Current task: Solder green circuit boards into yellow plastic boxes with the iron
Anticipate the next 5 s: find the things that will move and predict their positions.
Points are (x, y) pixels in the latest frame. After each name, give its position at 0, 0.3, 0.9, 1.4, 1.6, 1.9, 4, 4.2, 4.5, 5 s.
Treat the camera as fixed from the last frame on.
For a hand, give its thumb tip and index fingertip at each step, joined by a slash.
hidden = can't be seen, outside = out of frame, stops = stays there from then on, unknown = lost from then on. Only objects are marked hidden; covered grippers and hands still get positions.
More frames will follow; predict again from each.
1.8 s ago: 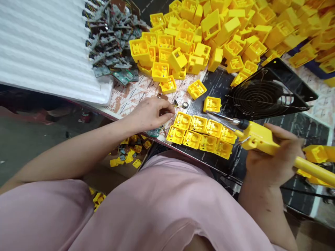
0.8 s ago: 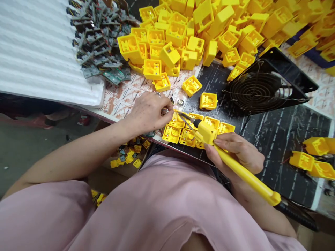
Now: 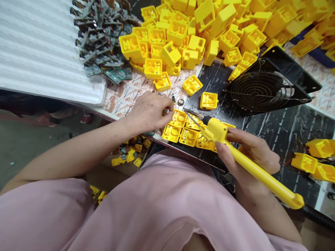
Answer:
yellow soldering iron: (237, 155) (236, 155) (239, 160) (223, 158) (239, 160) (238, 161) hidden (276, 173) (260, 170) (251, 165)
left hand: (169, 111)/(168, 112) (170, 111)/(170, 111) (167, 116)/(165, 119) (168, 117)/(165, 120) (167, 117)/(165, 120) (168, 117)/(165, 120) (181, 118)/(176, 113) (182, 116)/(180, 118) (186, 119)/(183, 124) (184, 119)/(180, 122)
right hand: (211, 142)/(230, 129) (209, 144)/(229, 133) (212, 151)/(229, 139) (198, 151)/(210, 153) (207, 149)/(220, 152) (207, 150)/(222, 152) unknown

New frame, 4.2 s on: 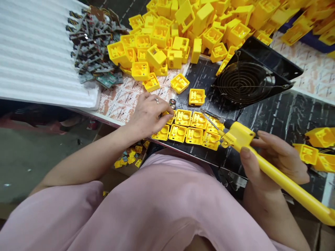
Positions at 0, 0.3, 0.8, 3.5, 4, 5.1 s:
yellow soldering iron: (263, 164) (242, 161) (234, 156) (274, 173) (221, 152) (242, 146)
left hand: (171, 113)/(170, 117) (175, 117)/(174, 122) (174, 116)/(171, 120) (172, 108)/(171, 112) (174, 107)/(171, 112) (171, 104)/(170, 107)
right hand: (234, 146)/(262, 136) (217, 152)/(229, 146) (207, 150)/(220, 151) (262, 167)/(279, 131) (204, 138)/(211, 145) (223, 139)/(245, 124)

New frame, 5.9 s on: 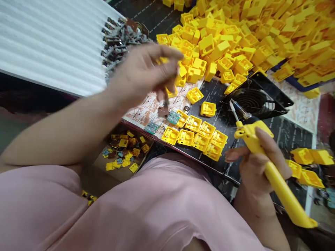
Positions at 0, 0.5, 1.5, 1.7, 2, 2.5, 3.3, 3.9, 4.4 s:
yellow soldering iron: (267, 164) (260, 157) (251, 159) (250, 159) (254, 163) (240, 165) (279, 183) (236, 176) (231, 174)
small green circuit board: (163, 75) (221, 137) (215, 143) (213, 145) (218, 142) (195, 150) hidden hidden hidden
left hand: (179, 63)/(183, 64) (212, 132)/(213, 137) (217, 154)/(212, 154) (210, 137)/(203, 137) (210, 140)/(204, 127) (227, 145)/(213, 140) (180, 126)/(179, 127) (179, 130)/(175, 131) (178, 130)/(174, 131)
right hand: (251, 152)/(256, 131) (222, 144)/(242, 141) (221, 150)/(234, 144) (220, 149)/(235, 144) (223, 148)/(243, 146) (210, 157)/(227, 151) (271, 185)/(277, 145) (217, 164)/(227, 164) (210, 161)/(221, 166)

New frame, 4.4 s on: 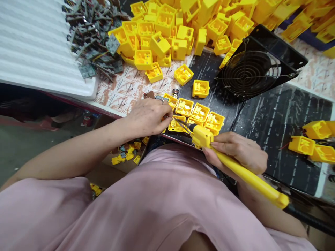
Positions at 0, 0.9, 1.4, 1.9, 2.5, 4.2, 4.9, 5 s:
yellow soldering iron: (224, 158) (239, 160) (227, 163) hidden hidden (292, 167) (252, 154) (250, 153)
left hand: (167, 117)/(165, 119) (170, 119)/(168, 123) (171, 121)/(165, 126) (170, 121)/(165, 127) (105, 48)/(104, 45) (188, 108)/(186, 108) (190, 108)/(184, 111) (190, 108)/(185, 111)
right hand: (201, 146)/(212, 150) (215, 150)/(224, 146) (203, 154)/(213, 158) unknown

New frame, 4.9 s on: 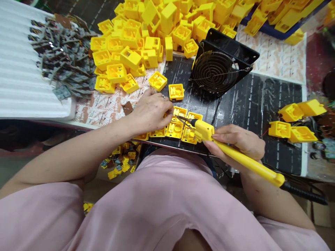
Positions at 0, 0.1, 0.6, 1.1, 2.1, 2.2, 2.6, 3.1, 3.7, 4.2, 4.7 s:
yellow soldering iron: (225, 148) (223, 148) (240, 145) (238, 144) (234, 141) (233, 141) (238, 129) (237, 137) (240, 141) (248, 143) (247, 135)
small green circuit board: hidden hidden hidden hidden hidden hidden hidden hidden (181, 115) (198, 128) (202, 123)
left hand: (169, 112)/(166, 115) (169, 112)/(166, 116) (170, 113)/(166, 116) (167, 112)/(168, 112) (170, 107)/(170, 111) (170, 107)/(170, 111) (168, 99)/(171, 99) (12, 48)/(11, 53) (192, 101)/(184, 105) (165, 98)/(166, 100) (127, 107)/(133, 95)
right hand: (201, 141)/(212, 143) (201, 140)/(211, 144) (208, 138)/(219, 140) (210, 136)/(221, 128) (206, 131)/(216, 136) (209, 131)/(218, 136) (230, 127)/(245, 110) (215, 119)/(233, 106) (215, 129)/(226, 116) (205, 128)/(230, 121) (211, 120)/(231, 111)

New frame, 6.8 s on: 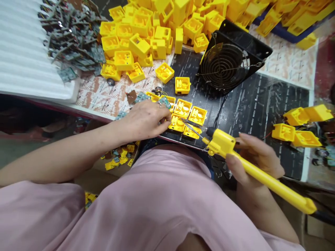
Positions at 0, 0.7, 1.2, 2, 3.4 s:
yellow soldering iron: (243, 163) (223, 165) (237, 166) (236, 168) (234, 157)
right hand: (218, 155)/(231, 141) (200, 156)/(209, 159) (213, 153)/(221, 156) (210, 157)/(221, 152) (215, 146)/(227, 130)

